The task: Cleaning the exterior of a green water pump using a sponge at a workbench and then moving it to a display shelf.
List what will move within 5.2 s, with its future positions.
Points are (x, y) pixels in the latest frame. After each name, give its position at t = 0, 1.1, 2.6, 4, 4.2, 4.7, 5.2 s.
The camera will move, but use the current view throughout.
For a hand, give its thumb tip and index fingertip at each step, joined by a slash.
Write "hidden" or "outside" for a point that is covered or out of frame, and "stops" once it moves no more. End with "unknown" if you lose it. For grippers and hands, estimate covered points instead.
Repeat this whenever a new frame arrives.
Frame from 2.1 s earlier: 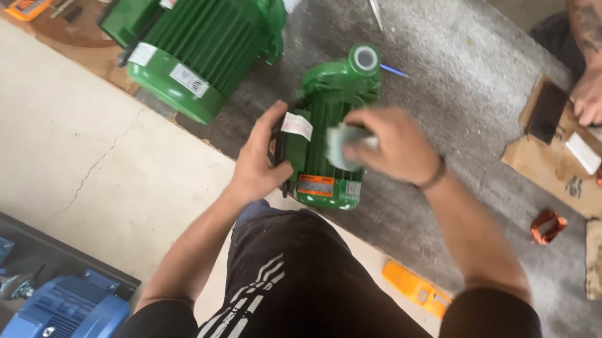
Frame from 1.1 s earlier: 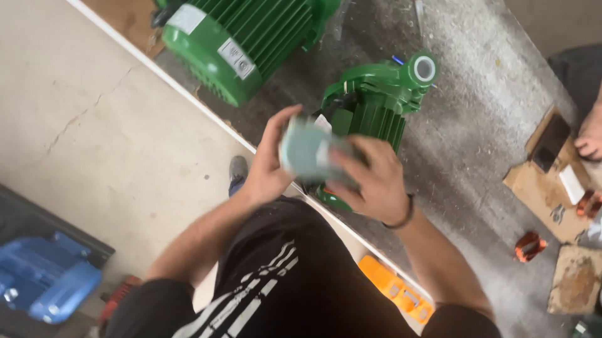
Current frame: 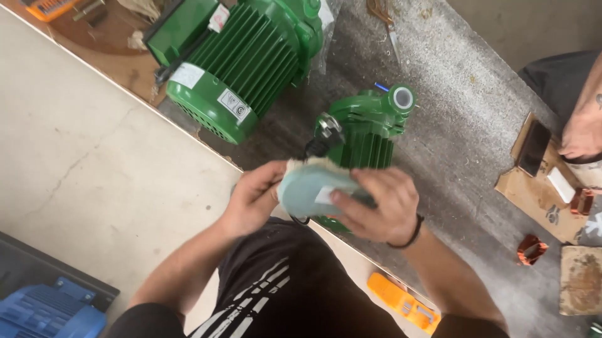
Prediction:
light blue scrub brush: (322, 191) (340, 239) (276, 223) (289, 186) (301, 132) (278, 252) (297, 122)
left hand: (289, 184)/(300, 168) (337, 240)/(346, 206) (178, 242)/(195, 240) (235, 198)/(258, 197) (212, 176)/(228, 182) (224, 166)/(237, 174) (201, 188)/(224, 207)
right hand: (334, 211)/(333, 197) (359, 273)/(353, 245) (252, 238)/(285, 230) (270, 216)/(283, 193) (280, 161)/(296, 138) (259, 261)/(273, 257) (283, 152)/(287, 129)

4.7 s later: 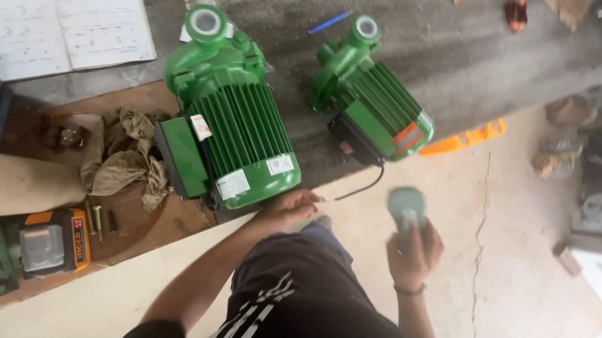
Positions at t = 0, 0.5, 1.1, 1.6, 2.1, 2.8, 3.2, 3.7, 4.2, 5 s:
small green water pump: (370, 99) (370, 99) (375, 96) (374, 100) (406, 75) (406, 75) (406, 75) (406, 75) (413, 76) (411, 81)
light blue scrub brush: (407, 214) (330, 132) (429, 173) (445, 116) (529, 10) (415, 88) (415, 89) (418, 73) (431, 80) (413, 134)
left hand: (312, 209)/(321, 203) (344, 239)/(360, 231) (353, 138)/(324, 111) (397, 132)/(360, 120) (443, 151)/(438, 129) (363, 159)/(367, 152) (375, 139)/(380, 130) (414, 86)/(410, 71) (408, 89)/(399, 70) (401, 101)/(393, 88)
right hand: (402, 232)/(411, 220) (343, 159)/(329, 144) (412, 178)/(441, 174) (420, 137)/(460, 110) (542, 29)/(513, 5) (433, 91)/(423, 78) (432, 97)/(424, 83) (422, 100)/(418, 88) (432, 109)/(428, 98) (430, 147)/(420, 131)

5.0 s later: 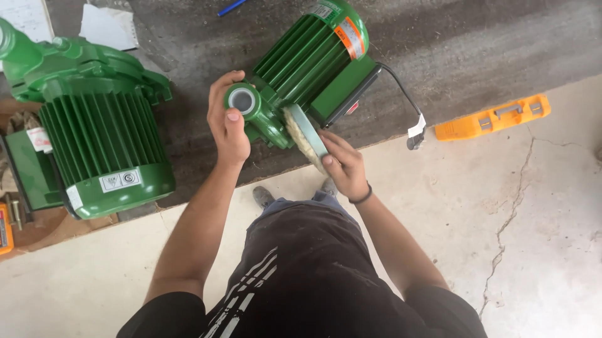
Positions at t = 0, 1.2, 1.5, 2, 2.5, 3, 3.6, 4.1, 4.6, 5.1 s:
small green water pump: (299, 75) (292, 81) (266, 86) (262, 87) (262, 87) (262, 87) (262, 87) (262, 87) (265, 81) (266, 81)
light blue scrub brush: (308, 139) (355, 128) (348, 66) (388, 166) (266, 124) (258, 169) (262, 196) (365, 138) (360, 142) (345, 146)
left hand: (232, 112)/(253, 90) (224, 105)/(246, 94) (234, 174)/(240, 128) (264, 237)/(250, 185) (259, 136)/(243, 107) (252, 179)/(244, 156) (257, 204)/(248, 184) (278, 180)/(287, 164) (338, 129)/(344, 115) (336, 130)/(342, 115)
right hand: (325, 156)/(319, 136) (341, 156)/(369, 127) (331, 96)/(360, 73) (310, 217)/(314, 168) (265, 216)/(256, 200) (281, 213)/(272, 208) (294, 211)/(292, 196) (363, 154)/(372, 135) (366, 163)/(367, 127) (345, 172)/(349, 135)

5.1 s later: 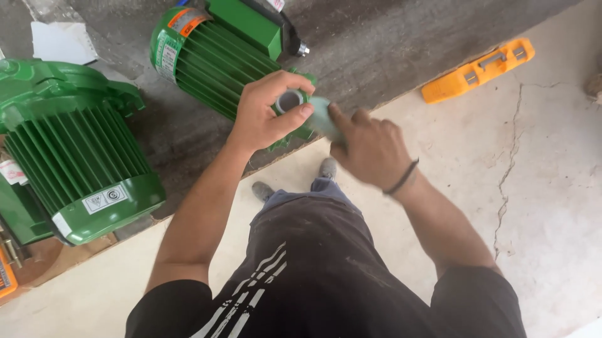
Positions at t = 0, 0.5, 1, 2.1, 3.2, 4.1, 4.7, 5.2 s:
small green water pump: (230, 70) (231, 69) (229, 72) (229, 78) (232, 79) (222, 73) (222, 78) (209, 88)
light blue scrub brush: (327, 122) (329, 120) (326, 157) (312, 152) (353, 110) (334, 118) (316, 155) (332, 155)
left hand: (311, 106)/(314, 89) (310, 104)/(315, 87) (307, 108)/(311, 91) (303, 104)/(309, 95) (304, 103)/(310, 95) (272, 92)/(303, 80) (298, 136)/(293, 111) (261, 165)/(253, 126)
right hand: (333, 149)/(330, 111) (333, 144)/(331, 107) (332, 154)/(303, 150) (331, 160)/(312, 138) (354, 135)/(359, 94) (351, 136)/(338, 118) (312, 153)/(319, 137) (332, 152)/(353, 137)

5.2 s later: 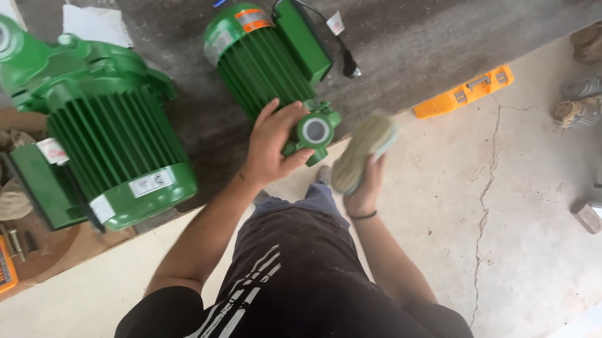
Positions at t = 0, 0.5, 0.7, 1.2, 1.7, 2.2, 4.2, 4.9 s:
small green water pump: (271, 77) (267, 97) (267, 97) (267, 97) (267, 97) (267, 97) (263, 125) (264, 140)
light blue scrub brush: (364, 153) (315, 189) (278, 192) (234, 235) (266, 185) (266, 178) (267, 204) (318, 202)
left hand: (316, 154)/(307, 116) (251, 150)/(256, 132) (254, 149)/(267, 147) (216, 149)/(243, 143) (233, 152)/(245, 146) (228, 153)/(246, 145) (341, 160)/(335, 155) (284, 193)/(291, 197)
right hand: (368, 150)/(383, 138) (322, 186)/(318, 174) (291, 181)/(277, 171) (230, 239)/(228, 205) (259, 203)/(269, 175) (268, 192)/(268, 171) (257, 211)/(293, 188) (314, 213)/(328, 190)

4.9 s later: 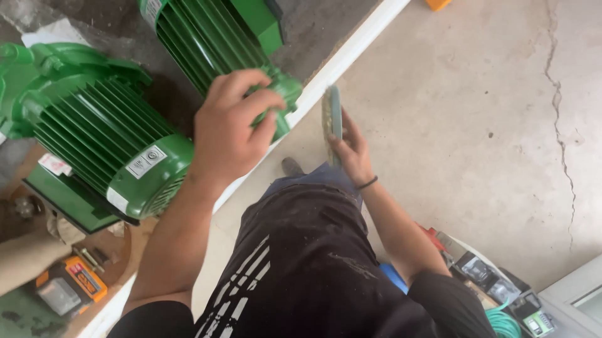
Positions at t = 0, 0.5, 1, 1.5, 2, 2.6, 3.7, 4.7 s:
small green water pump: (221, 52) (234, 47) (244, 51) (241, 44) (216, 44) (161, 42) outside outside
light blue scrub brush: (333, 124) (325, 108) (300, 98) (300, 95) (274, 45) (271, 27) outside outside
left hand: (270, 107)/(280, 109) (249, 101)/(246, 95) (252, 92)/(247, 91) (239, 102)/(244, 91) (235, 106)/(241, 94) (225, 113)/(237, 98) (204, 111)/(194, 108) (204, 127)/(200, 119)
right hand: (331, 135)/(340, 108) (329, 133)/(327, 100) (302, 103)/(293, 76) (321, 124)/(300, 84) (299, 50)/(273, 43) (300, 49)/(273, 28) outside outside

